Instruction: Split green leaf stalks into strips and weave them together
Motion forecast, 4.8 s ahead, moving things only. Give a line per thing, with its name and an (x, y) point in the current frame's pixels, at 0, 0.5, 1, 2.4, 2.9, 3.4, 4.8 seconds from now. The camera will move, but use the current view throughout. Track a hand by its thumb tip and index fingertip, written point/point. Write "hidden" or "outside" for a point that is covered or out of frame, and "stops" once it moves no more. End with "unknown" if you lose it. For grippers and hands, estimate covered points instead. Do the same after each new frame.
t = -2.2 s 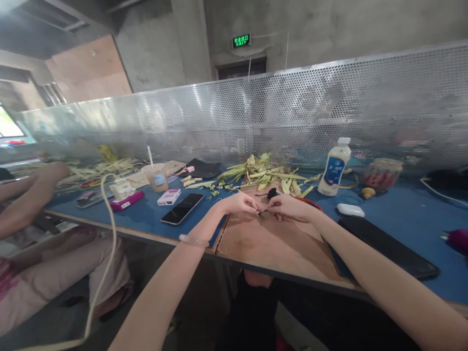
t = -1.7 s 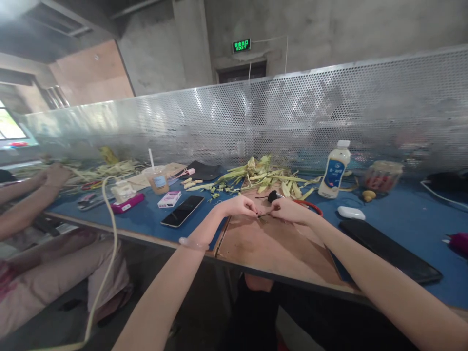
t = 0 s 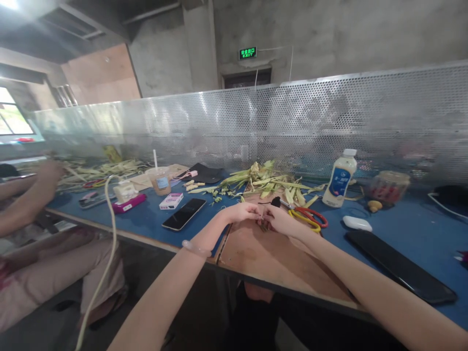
left hand: (263, 219)/(261, 221) (262, 219)/(261, 216) (262, 221)/(263, 221) (260, 220)/(262, 221) (260, 219)/(263, 221) (259, 220)/(263, 221) (259, 221)/(265, 212)

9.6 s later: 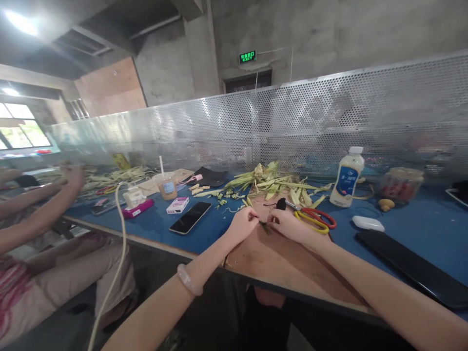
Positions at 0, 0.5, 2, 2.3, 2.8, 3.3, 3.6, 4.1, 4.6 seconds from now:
small woven green leaf piece: (261, 221) (259, 218) (258, 216) (260, 217) (261, 218) (264, 220) (269, 218) (271, 221) (273, 216)
left hand: (256, 219)/(259, 220) (253, 222)/(256, 220) (259, 224)/(259, 226) (257, 223)/(257, 227) (261, 230)/(258, 234) (260, 215)/(262, 219) (271, 225)/(274, 219) (274, 223)/(274, 222) (275, 215)/(271, 217)
right hand: (272, 225)/(270, 226) (271, 225)/(269, 226) (270, 222)/(267, 222) (272, 223)/(269, 222) (270, 226)/(269, 227) (272, 220)/(271, 223) (273, 217)/(269, 219) (294, 207)/(301, 206) (300, 205)/(311, 210)

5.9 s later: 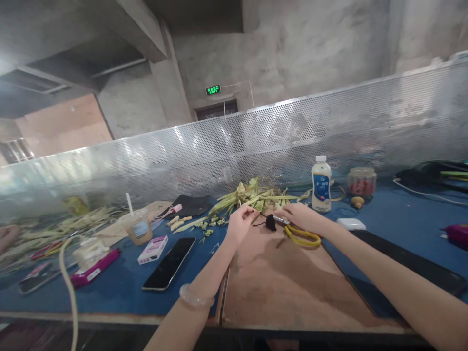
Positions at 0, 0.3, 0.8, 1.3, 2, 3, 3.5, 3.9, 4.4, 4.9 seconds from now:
small woven green leaf piece: (255, 212) (258, 213) (256, 212) (254, 215) (259, 215) (264, 217) (264, 217) (263, 218) stops
red and yellow handled scissors: (294, 231) (294, 229) (286, 203) (277, 205) (272, 212) stops
left hand: (258, 213)/(258, 216) (262, 214)/(261, 218) (257, 212)/(258, 212) (256, 210)/(256, 221) (258, 211)/(260, 212) (262, 218)/(261, 220) (265, 223)/(260, 219) (264, 216)/(266, 227) (266, 223)/(263, 224) (266, 227)/(261, 223)
right hand: (277, 215)/(287, 223) (295, 235)/(305, 228) (291, 209)/(296, 208) (268, 213)/(280, 203) (265, 222)/(274, 210) (266, 226)/(273, 211) stops

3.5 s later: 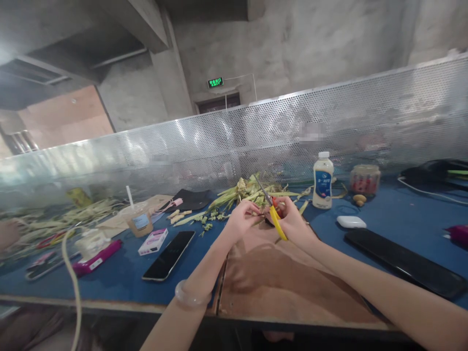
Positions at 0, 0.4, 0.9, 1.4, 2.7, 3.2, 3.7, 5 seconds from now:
red and yellow handled scissors: (272, 209) (270, 209) (271, 210) (271, 210) (271, 211) (307, 202) (315, 242) (311, 238)
left hand: (264, 219)/(259, 215) (262, 211)/(264, 222) (265, 218)/(262, 220) (265, 222)/(260, 219) (268, 227)/(263, 225) (267, 224)/(262, 223) (269, 217)/(264, 217) (278, 225)/(273, 223)
right hand: (267, 220)/(276, 205) (266, 221)/(274, 206) (266, 220)/(274, 207) (267, 222)/(274, 207) (267, 222)/(274, 209) (295, 198)/(294, 208) (310, 240)/(320, 254) (299, 241)/(305, 246)

